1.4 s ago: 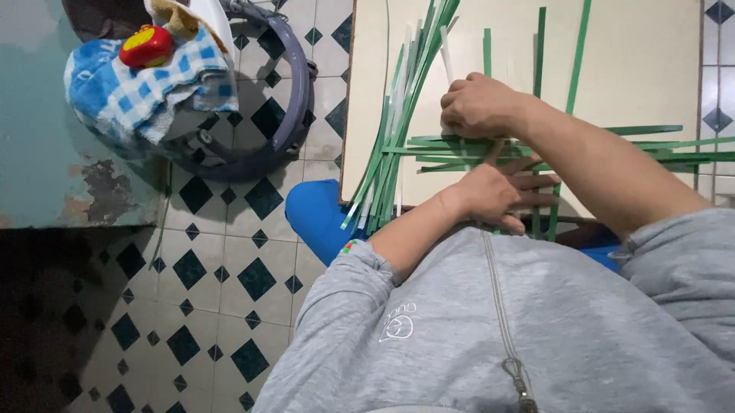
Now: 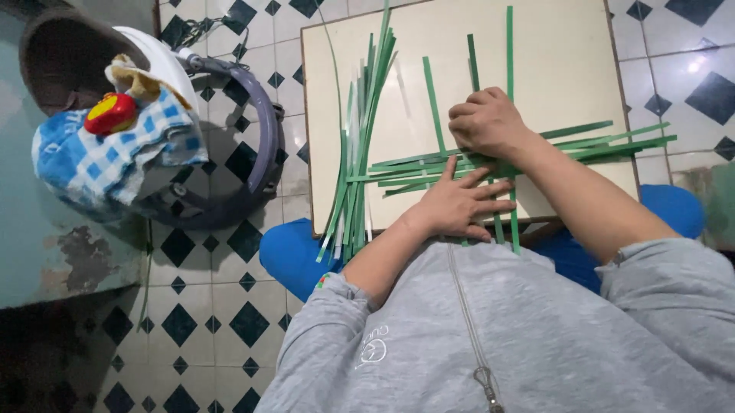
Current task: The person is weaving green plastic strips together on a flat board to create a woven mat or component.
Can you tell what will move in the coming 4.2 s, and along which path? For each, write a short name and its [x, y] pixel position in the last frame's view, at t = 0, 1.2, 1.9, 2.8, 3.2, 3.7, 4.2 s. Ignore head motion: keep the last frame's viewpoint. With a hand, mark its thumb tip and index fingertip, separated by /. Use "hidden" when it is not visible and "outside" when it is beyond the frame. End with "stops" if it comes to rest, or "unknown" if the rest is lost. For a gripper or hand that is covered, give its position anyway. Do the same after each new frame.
long green plastic strip: [511, 126] [507, 133] [505, 131] [503, 146] stops
left hand: [492, 242]/[514, 205] [492, 240]/[516, 203] [493, 241]/[516, 201] [502, 227]/[518, 184] [507, 224]/[527, 184] [437, 161]/[438, 161] [425, 202]/[432, 162]
right hand: [451, 132]/[453, 127] [504, 100]/[505, 89] [505, 100]/[504, 89] [516, 185]/[518, 166] [530, 165]/[527, 160] [526, 177]/[521, 148] [510, 207]/[499, 152]

